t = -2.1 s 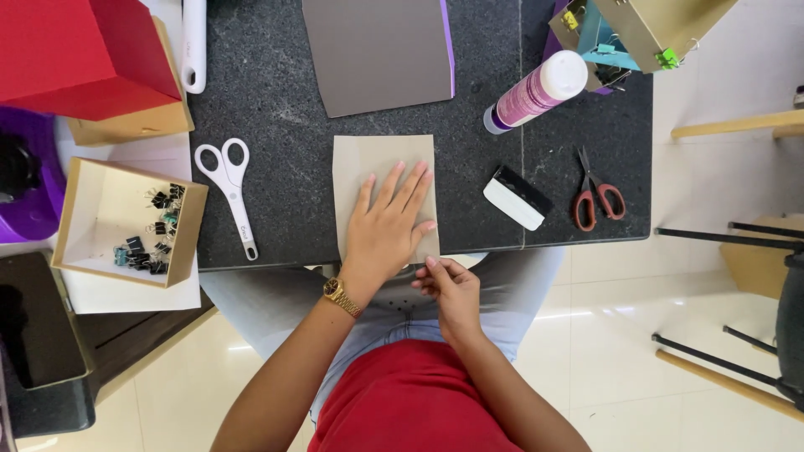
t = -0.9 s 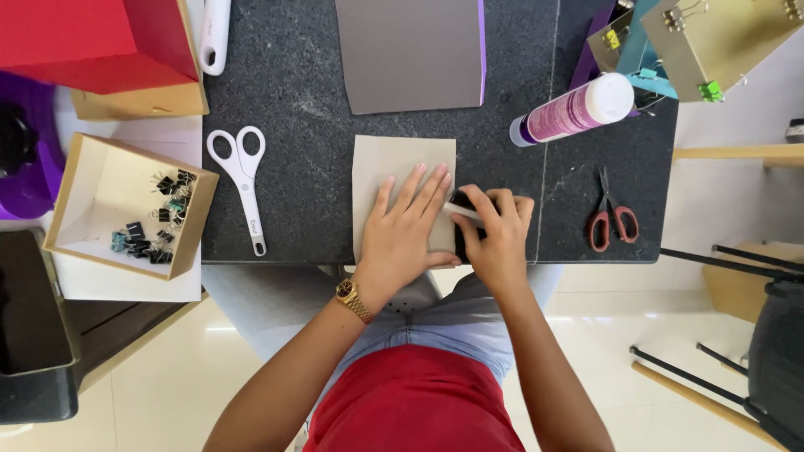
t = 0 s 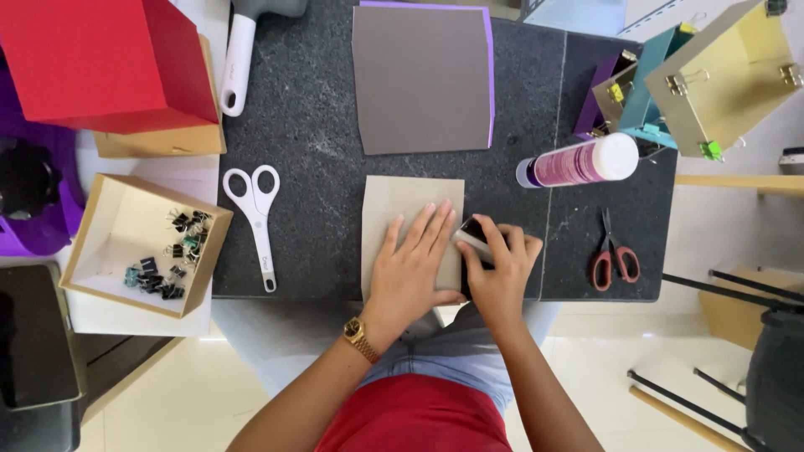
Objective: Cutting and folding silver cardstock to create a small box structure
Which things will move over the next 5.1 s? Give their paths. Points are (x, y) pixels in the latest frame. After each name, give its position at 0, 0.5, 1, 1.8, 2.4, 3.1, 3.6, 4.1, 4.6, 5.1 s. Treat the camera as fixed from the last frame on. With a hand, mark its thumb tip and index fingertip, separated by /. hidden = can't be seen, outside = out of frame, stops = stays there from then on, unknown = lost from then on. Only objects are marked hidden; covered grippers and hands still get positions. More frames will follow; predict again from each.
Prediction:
silver cardstock sheet: (412, 235) (412, 237) (416, 249) (426, 249) (407, 252) (420, 249) (421, 243) stops
black and white scraper: (479, 240) (483, 178) (499, 243) (528, 233) stops
left hand: (461, 305)/(453, 215) (465, 305)/(451, 214) (478, 314)/(450, 217) (477, 282)/(470, 231) (436, 294)/(452, 270) (424, 313)/(448, 293) (436, 307)/(454, 285) (437, 305)/(450, 282) (440, 307)/(432, 282) (441, 305)/(432, 284)
right hand: (459, 244)/(474, 218) (463, 187)/(487, 160) (484, 250)/(508, 222) (480, 284)/(486, 270) (493, 311)/(507, 287) (470, 307)/(468, 300) (467, 300)/(476, 284) (455, 303)/(458, 284) (425, 320)/(445, 286) (431, 318)/(445, 287)

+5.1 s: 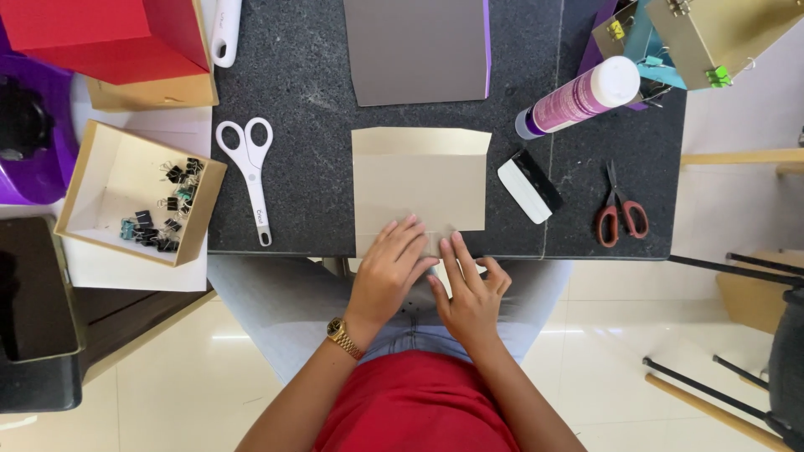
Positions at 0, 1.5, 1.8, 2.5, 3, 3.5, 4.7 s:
silver cardstock sheet: (420, 191) (418, 184) (418, 179) (420, 177) (420, 177) (421, 183) (401, 209)
black and white scraper: (529, 186) (521, 186) (480, 218) (478, 240) (481, 213) (549, 217) (555, 220)
left hand: (438, 257)/(428, 235) (441, 246)/(455, 234) (449, 254)/(450, 231) (443, 248)/(448, 229) (444, 249)/(449, 231) (405, 255)/(391, 204) (434, 279)/(432, 246)
right hand: (429, 274)/(443, 242) (507, 198)/(540, 172) (463, 222)/(478, 187) (465, 247)/(465, 213) (461, 216)/(476, 189) (531, 224)/(570, 192) (451, 271)/(447, 257)

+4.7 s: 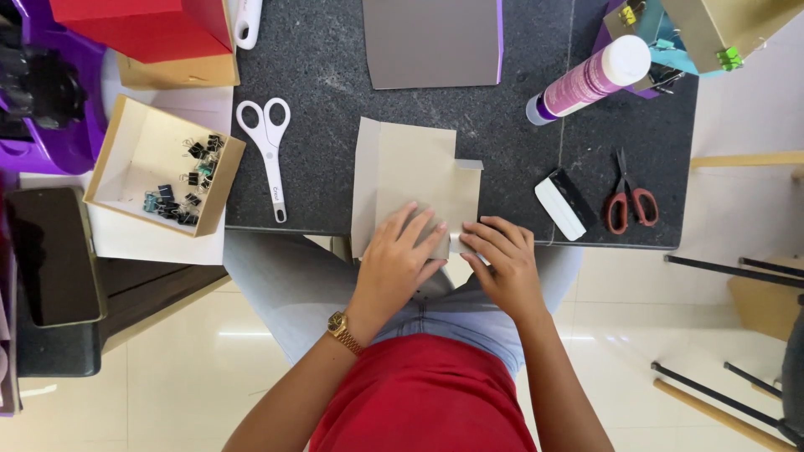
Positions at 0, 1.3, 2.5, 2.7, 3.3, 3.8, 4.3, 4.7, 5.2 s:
black and white scraper: (565, 205) (565, 205) (561, 197) (546, 201) (499, 210) (550, 197) (506, 190) (506, 198) (536, 177)
left hand: (445, 259)/(444, 226) (456, 228)/(445, 222) (471, 230)/(474, 201) (486, 258)/(475, 199) (467, 269)/(476, 205) (490, 255)/(482, 197) (459, 223)/(478, 191) (460, 221)/(479, 188) (487, 207)/(469, 168)
right hand: (461, 252)/(458, 237) (462, 223)/(481, 219) (544, 202)/(580, 189) (529, 205)/(561, 185) (487, 206)/(511, 179) (533, 189)/(570, 164) (490, 191)/(510, 163) (489, 195)/(512, 164) (527, 175)/(561, 151)

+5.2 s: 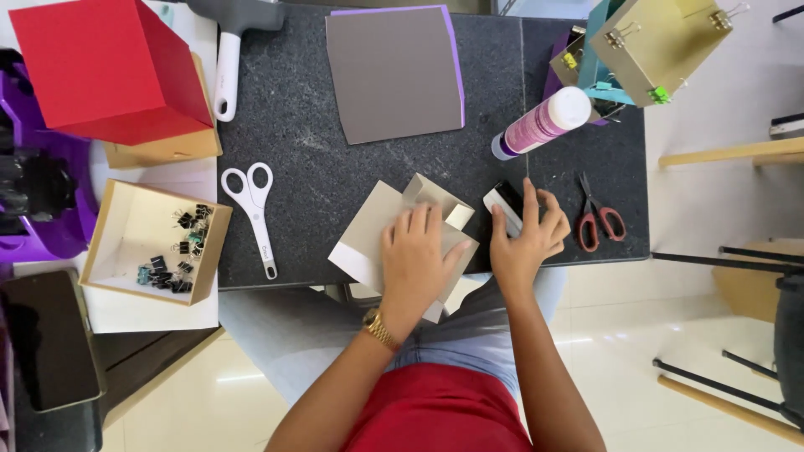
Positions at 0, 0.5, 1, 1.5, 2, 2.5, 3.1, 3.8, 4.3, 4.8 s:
silver cardstock sheet: (402, 244) (407, 247) (423, 247) (431, 241) (431, 226) (430, 223) (429, 221) (425, 211) (425, 208) (421, 204)
black and white scraper: (506, 208) (512, 216) (512, 216) (512, 216) (512, 216) (512, 216) (512, 216) (512, 216) (485, 249) (481, 226)
left hand: (463, 243)/(442, 209) (471, 238)/(456, 199) (433, 279)/(434, 244) (448, 269)/(440, 231) (455, 265)/(447, 221) (450, 265)/(450, 222) (452, 262)/(447, 221) (447, 247)/(442, 204) stops
right hand: (497, 208)/(525, 184) (451, 299)/(459, 291) (471, 271)/(479, 263) (473, 274)/(484, 266) (481, 269)/(491, 253) (460, 280)/(464, 258) (460, 283)/(466, 256) (515, 234)/(525, 232) (472, 251)/(488, 216) (470, 231)/(487, 206)

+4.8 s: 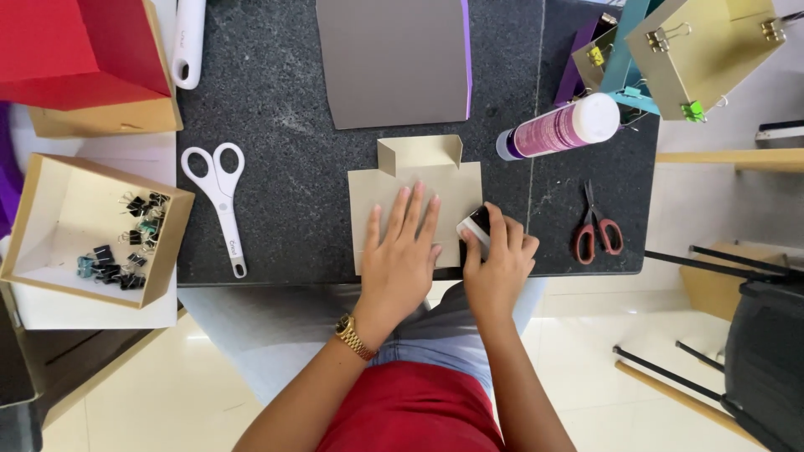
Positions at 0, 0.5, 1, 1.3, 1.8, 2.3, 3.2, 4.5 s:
silver cardstock sheet: (416, 203) (416, 206) (417, 202) (415, 204) (417, 205) (406, 214) (380, 222) (381, 217)
black and white scraper: (477, 231) (477, 240) (477, 254) (477, 257) (479, 260) (535, 234) (539, 240) (539, 240)
left hand: (439, 247)/(438, 200) (443, 246)/(439, 199) (448, 240)/(439, 196) (445, 244)/(438, 195) (443, 242)/(438, 195) (392, 288)/(392, 243) (422, 298)/(405, 252) (413, 287)/(422, 261)
right hand: (465, 235)/(486, 210) (460, 244)/(480, 215) (461, 262)/(475, 232) (458, 260)/(478, 229) (460, 261)/(483, 233) (505, 253)/(531, 230) (427, 281)/(426, 274) (428, 244)/(445, 251)

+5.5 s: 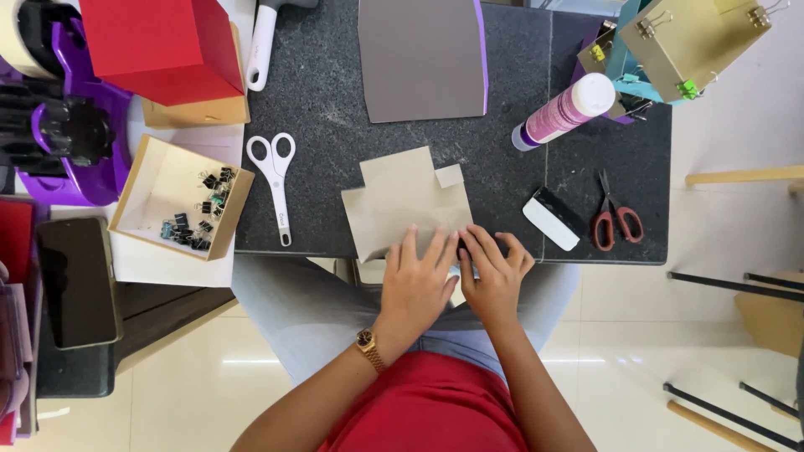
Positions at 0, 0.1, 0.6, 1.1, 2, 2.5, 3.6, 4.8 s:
black and white scraper: (554, 218) (554, 218) (554, 218) (547, 211) (481, 232) (522, 237) (482, 230) (525, 225)
left hand: (453, 274)/(458, 237) (452, 275)/(461, 235) (442, 254)/(463, 229) (443, 249)/(463, 227) (454, 241)/(467, 225) (449, 242)/(465, 225) (441, 254)/(457, 221) (430, 255)/(438, 214)
right hand: (464, 247)/(462, 232) (467, 244)/(465, 228) (468, 240)/(467, 225) (523, 221)/(549, 198) (470, 236)/(489, 224) (507, 220)/(525, 214) (468, 227)/(483, 193) (519, 251)/(519, 251)

